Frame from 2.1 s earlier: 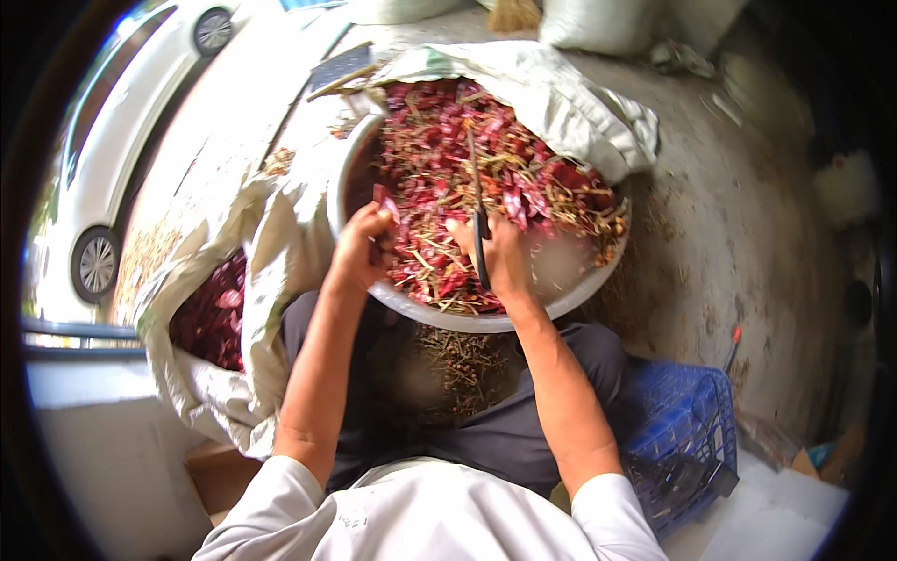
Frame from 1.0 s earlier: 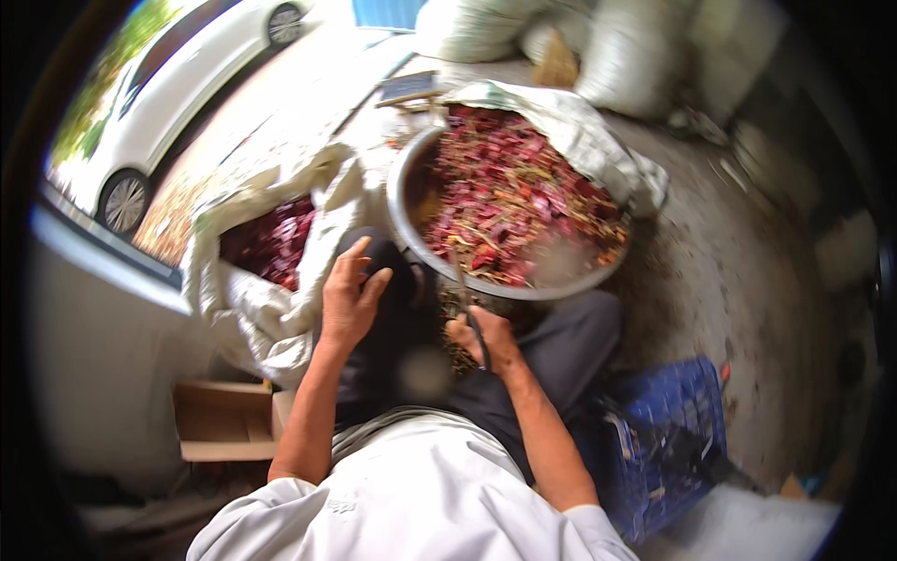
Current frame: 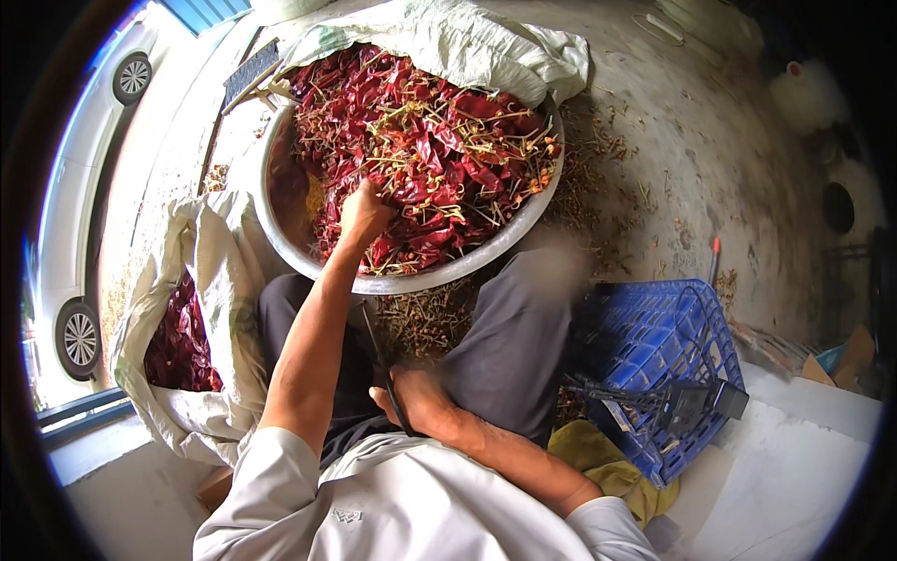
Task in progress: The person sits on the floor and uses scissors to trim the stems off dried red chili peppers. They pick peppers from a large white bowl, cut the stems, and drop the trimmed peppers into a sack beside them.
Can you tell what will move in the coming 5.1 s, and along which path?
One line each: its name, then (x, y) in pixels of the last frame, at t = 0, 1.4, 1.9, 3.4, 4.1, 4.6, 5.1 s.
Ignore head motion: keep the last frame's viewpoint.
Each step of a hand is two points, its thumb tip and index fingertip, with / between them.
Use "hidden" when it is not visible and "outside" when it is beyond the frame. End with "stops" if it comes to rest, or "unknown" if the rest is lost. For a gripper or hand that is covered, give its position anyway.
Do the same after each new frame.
black-handled metal scissors: (384, 370) (365, 337) (374, 344) (389, 346) (389, 307) (363, 327) (367, 339)
dried red chili pepper: hidden hidden hidden hidden (287, 211) (295, 285) (304, 299)
left hand: (393, 210)/(376, 190) (316, 279)/(318, 282) (340, 306)/(339, 294) (329, 214)/(315, 211) (295, 209)/(295, 205) (282, 273)/(290, 273) (300, 285)/(303, 281)
right hand: (379, 392)/(395, 387) (357, 362)/(380, 350) (360, 363)/(391, 363) (392, 352)/(371, 381) (399, 311)/(362, 328) (352, 352)/(377, 346) (378, 353)/(396, 338)

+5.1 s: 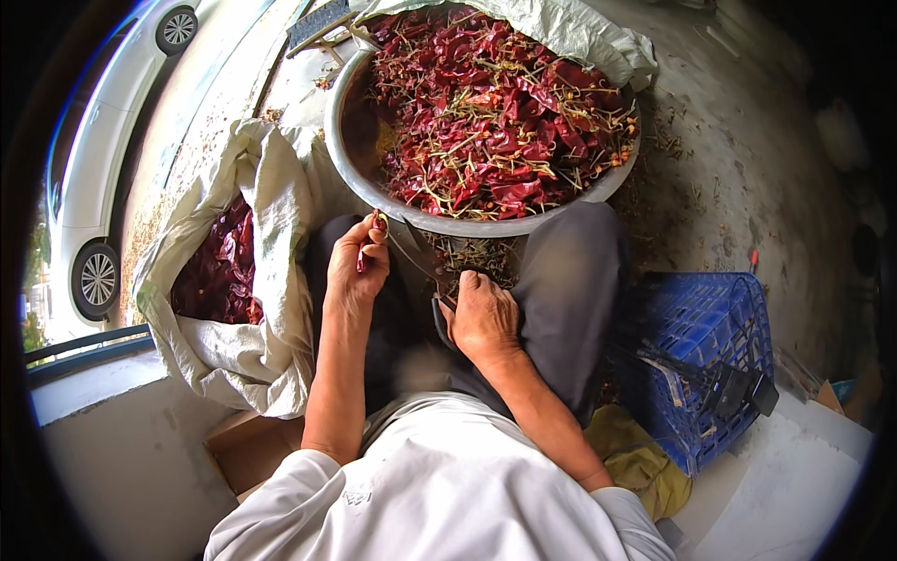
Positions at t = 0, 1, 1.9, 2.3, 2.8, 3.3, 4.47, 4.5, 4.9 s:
black-handled metal scissors: (436, 282) (433, 290) (445, 304) (408, 324) (448, 278) (443, 290) (437, 281) (436, 281) (435, 272)
dried red chili pepper: (371, 234) (397, 241) (385, 270) hidden hidden hidden hidden hidden hidden
dried red chili pepper: hidden hidden hidden hidden hidden hidden (401, 150) (397, 149) (391, 183)
left hand: (368, 220)/(373, 215) (392, 242)/(401, 245) (404, 281)/(389, 245) (383, 301)/(345, 306) (265, 215)/(254, 193) (405, 188)/(407, 181) (394, 142)/(401, 145) (394, 144)/(399, 149) (384, 184)/(384, 161)
right hand: (445, 299)/(467, 285) (417, 314)/(438, 331) (437, 323)/(448, 353) (388, 343)/(409, 352) (444, 280)/(425, 322) (429, 291)/(422, 331) (425, 295)/(429, 327) (425, 295)/(429, 327) (411, 302)/(443, 302)

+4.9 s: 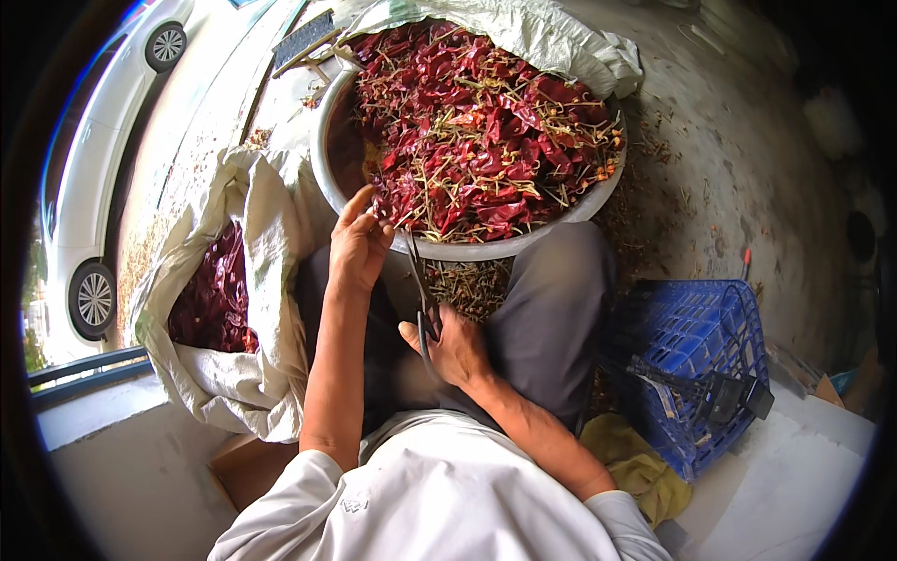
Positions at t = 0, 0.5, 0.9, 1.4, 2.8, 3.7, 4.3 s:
black-handled metal scissors: (425, 297) (412, 299) (414, 311) (401, 325) (411, 332) (428, 308) (434, 299)
dried red chili pepper: (378, 209) (369, 256) (369, 269) (362, 274) hidden hidden hidden
left hand: (372, 210)/(371, 186) (360, 260)/(368, 246) (381, 287)/(378, 258) (371, 280)/(376, 276) (376, 158)/(376, 151) (400, 195)/(396, 188) (356, 182)/(357, 183)
right hand: (403, 328)/(434, 326) (402, 326)/(442, 310) (400, 339)/(435, 325) (407, 344)/(413, 360) (391, 375)/(393, 376) (401, 345)/(405, 354) (410, 328)/(432, 324)

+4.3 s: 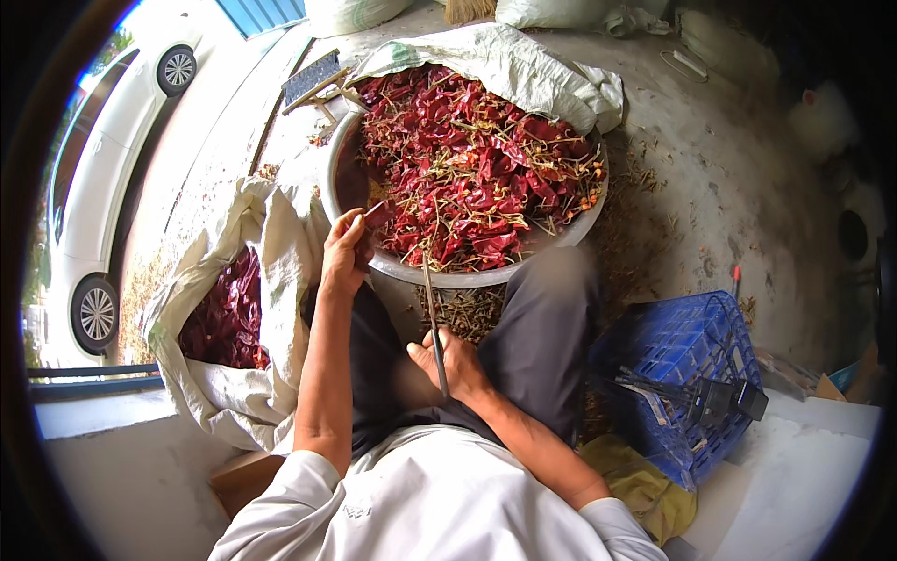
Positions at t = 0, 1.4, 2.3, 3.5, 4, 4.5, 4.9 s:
black-handled metal scissors: (433, 323) (418, 346) (423, 340) (431, 322) (426, 323) (429, 328) (423, 337)
dried red chili pepper: (364, 229) (382, 307) hidden hidden hidden hidden hidden
dried red chili pepper: hidden hidden hidden (364, 211) (366, 276) (379, 288) (391, 299)
left hand: (361, 216)/(362, 216) (394, 314)/(394, 308) (343, 250)/(347, 234) (373, 220)/(378, 214) (389, 275)/(385, 266) (400, 302)/(389, 283) (391, 299)/(396, 304)
right hand: (411, 348)/(431, 346) (410, 374)/(429, 383) (426, 344)/(414, 380) (429, 335)/(414, 358) (409, 341)/(443, 340) (421, 345)/(448, 342) (408, 359)/(430, 358)

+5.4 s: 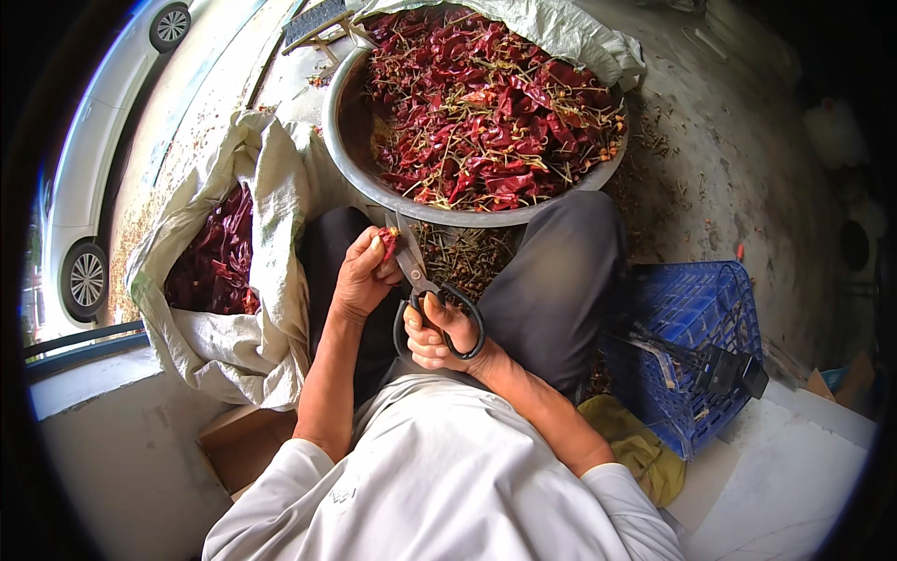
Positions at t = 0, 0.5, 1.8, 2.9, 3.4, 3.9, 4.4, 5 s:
black-handled metal scissors: (418, 280) (424, 292) (436, 279) (438, 271) (443, 253) (445, 281) (432, 273) (432, 276)
dried red chili pepper: (385, 243) (396, 262) hidden hidden hidden hidden hidden hidden
dried red chili pepper: hidden hidden hidden hidden (400, 253) (368, 244) (374, 241) (388, 247)
left hand: (378, 239)/(384, 246) (384, 263)/(399, 257) (386, 171)/(387, 163) (388, 233)/(384, 216) (400, 257)/(401, 242) (384, 242)/(385, 231) (385, 237)/(388, 228) (396, 250)/(400, 250)
right hand: (435, 294)/(421, 327) (436, 313)/(423, 340) (437, 294)/(408, 319) (428, 287)/(455, 285) (431, 263)/(436, 287) (426, 301)/(458, 294) (415, 305)/(455, 280) (416, 307)/(459, 282)

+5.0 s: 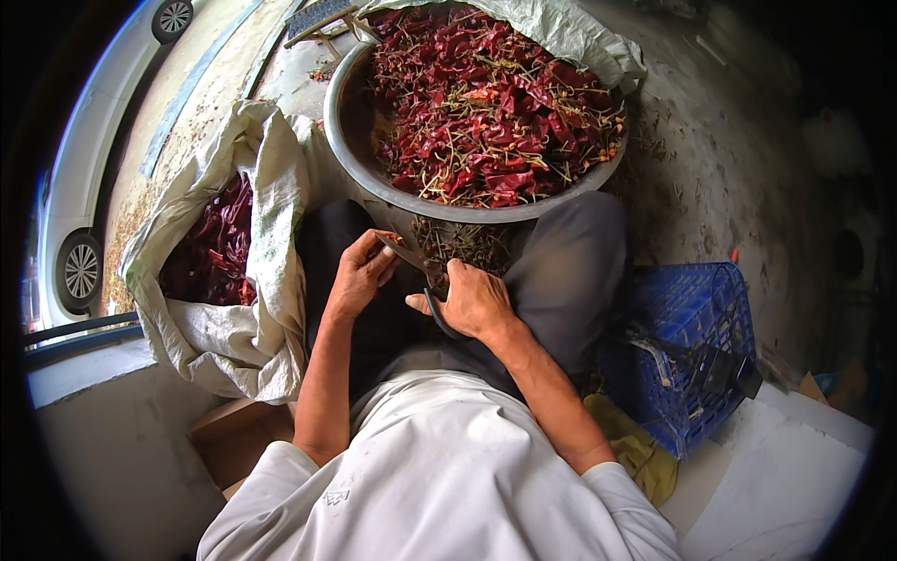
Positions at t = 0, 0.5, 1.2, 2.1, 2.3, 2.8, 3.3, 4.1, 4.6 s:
black-handled metal scissors: (430, 271) (427, 282) (417, 288) (432, 271) (439, 264) (432, 243) (427, 263) (485, 203) (432, 279)
dried red chili pepper: hidden hidden hidden hidden (390, 119) (382, 168) (384, 220) (392, 246) hidden
left hand: (395, 245)/(399, 245) (393, 251)/(397, 254) (274, 193)/(252, 171) (394, 137)/(391, 127) (395, 117)/(392, 108) (383, 169)/(384, 164) (388, 223)/(387, 217) (396, 244)/(400, 232) (379, 162)/(378, 161)
right hand: (414, 302)/(456, 278) (415, 307)/(450, 298) (403, 300)/(429, 321) (406, 295)/(426, 300) (411, 287)/(432, 292) (410, 274)/(445, 273) (410, 284)/(444, 280) (477, 227)/(469, 261) (425, 278)/(400, 319)

